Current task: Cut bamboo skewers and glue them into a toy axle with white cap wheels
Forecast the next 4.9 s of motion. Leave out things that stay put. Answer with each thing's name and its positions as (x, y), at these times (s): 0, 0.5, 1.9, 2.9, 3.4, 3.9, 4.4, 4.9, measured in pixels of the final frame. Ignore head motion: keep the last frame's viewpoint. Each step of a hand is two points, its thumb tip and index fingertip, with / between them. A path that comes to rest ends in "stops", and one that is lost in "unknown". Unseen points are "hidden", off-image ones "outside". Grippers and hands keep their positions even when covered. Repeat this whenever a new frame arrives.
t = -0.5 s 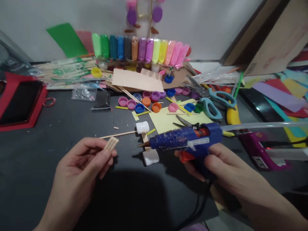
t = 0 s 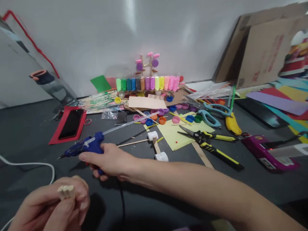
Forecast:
short bundle of cut bamboo pieces: (115, 160) (84, 184) (170, 151) (161, 152) stops
right hand: (75, 158)/(90, 161) (76, 159)/(83, 160) (177, 153)/(174, 152) (159, 148)/(160, 156) (160, 152)/(159, 155) (160, 153)/(160, 157) (159, 156)/(159, 153) (158, 152)/(161, 155)

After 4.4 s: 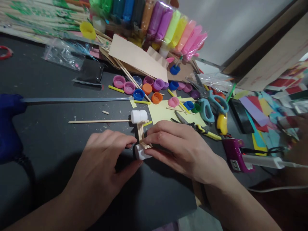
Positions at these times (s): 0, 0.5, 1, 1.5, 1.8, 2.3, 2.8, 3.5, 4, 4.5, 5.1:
bamboo toy axle with white cap wheels: (141, 133) (141, 134) (141, 135) (141, 135) (139, 135) (136, 133) (129, 139) (147, 156) (143, 153) (141, 153) (141, 153)
left hand: (142, 157)/(138, 144) (140, 156)/(138, 143) (142, 160)/(136, 143) (136, 158)/(133, 141) (135, 159)/(134, 146) (138, 154)/(124, 141) (107, 149)/(109, 132) (118, 190)/(129, 172) (131, 138)/(151, 131) (126, 159)/(125, 147) (130, 158)/(130, 143)
right hand: (145, 153)/(144, 146) (145, 147)/(145, 148) (153, 156)/(150, 137) (163, 149)/(166, 150) (152, 160)/(153, 155) (157, 126)/(148, 103) (153, 140)/(147, 126) (161, 129)/(152, 125) (143, 179)/(156, 166) (157, 162)/(157, 145) (155, 154)/(152, 152)

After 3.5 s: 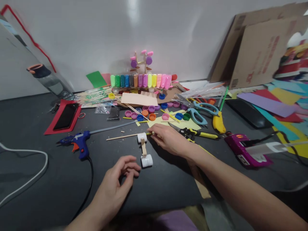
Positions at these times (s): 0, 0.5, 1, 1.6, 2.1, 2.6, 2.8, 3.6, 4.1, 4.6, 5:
bamboo toy axle with white cap wheels: (144, 150) (144, 150) (142, 150) (142, 150) (141, 150) (142, 149) (141, 149) (142, 149) (142, 147) stops
left hand: (130, 167)/(136, 159) (136, 142)/(147, 137) (135, 155)/(134, 148) (138, 155)/(137, 146) (138, 155)/(137, 146) (138, 155)/(137, 146) (138, 155)/(138, 146) (138, 156)/(136, 144) (134, 152)/(134, 144) (132, 152)/(130, 138) (132, 150)/(131, 142)
right hand: (153, 135)/(148, 134) (146, 166)/(154, 158) (152, 154)/(151, 144) (148, 148)/(148, 147) (149, 148)/(147, 148) (148, 147)/(146, 145) (148, 147)/(146, 145) (153, 153)/(149, 134) (154, 149)/(151, 141) (156, 141)/(155, 134) (153, 147)/(152, 141)

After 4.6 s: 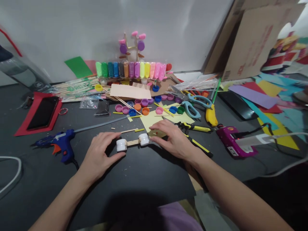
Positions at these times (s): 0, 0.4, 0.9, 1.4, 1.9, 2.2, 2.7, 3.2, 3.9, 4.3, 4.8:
bamboo toy axle with white cap wheels: (133, 142) (133, 143) (133, 151) (131, 152) (132, 150) (131, 151) (132, 153) (132, 149) (131, 145) stops
left hand: (124, 150)/(121, 135) (124, 148)/(122, 139) (121, 157)/(118, 141) (121, 158)/(118, 144) (123, 155)/(123, 146) (121, 156)/(119, 148) (118, 148)/(115, 158) (121, 154)/(122, 146) (88, 133)/(87, 140) (95, 138)/(85, 153) (96, 137)/(90, 147)
right hand: (150, 138)/(149, 130) (147, 144)/(146, 138) (157, 146)/(153, 142) (154, 150)/(149, 143) (148, 150)/(143, 143) (147, 151)/(143, 141) (147, 151)/(143, 142) (144, 148)/(141, 143) (158, 123)/(162, 133) (144, 136)/(141, 132) (142, 145)/(139, 138)

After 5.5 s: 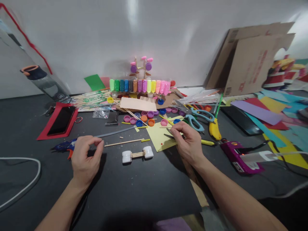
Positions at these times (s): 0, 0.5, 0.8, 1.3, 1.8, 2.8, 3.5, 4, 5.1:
long bamboo skewer: (123, 142) (123, 142) (123, 142) (123, 142) (126, 142) (158, 144) (169, 138) (172, 138) (174, 144)
left hand: (101, 142)/(102, 144) (113, 146)/(115, 143) (120, 159)/(123, 151) (127, 156)/(130, 150) (113, 144)/(114, 143) (153, 152)/(153, 150) (162, 156)/(162, 164) (166, 161)/(161, 168) (168, 162)/(168, 171)
right hand: (171, 128)/(171, 134) (188, 120)/(187, 122) (171, 128)/(170, 129) (150, 153)/(147, 145) (166, 131)/(163, 132) (158, 146)/(152, 144) (168, 137)/(163, 143) (169, 140)/(165, 146) (172, 145)/(168, 152)

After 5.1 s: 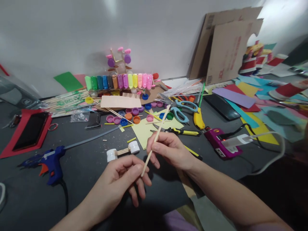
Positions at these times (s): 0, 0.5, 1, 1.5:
long bamboo skewer: (155, 141) (150, 145) (147, 144) (152, 138)
left hand: (148, 163)/(150, 171) (155, 176)/(140, 188) (147, 173)/(138, 187) (140, 165)/(140, 174)
right hand: (150, 144)/(148, 152) (143, 157)/(149, 162) (140, 156)/(148, 162) (147, 139)/(150, 147)

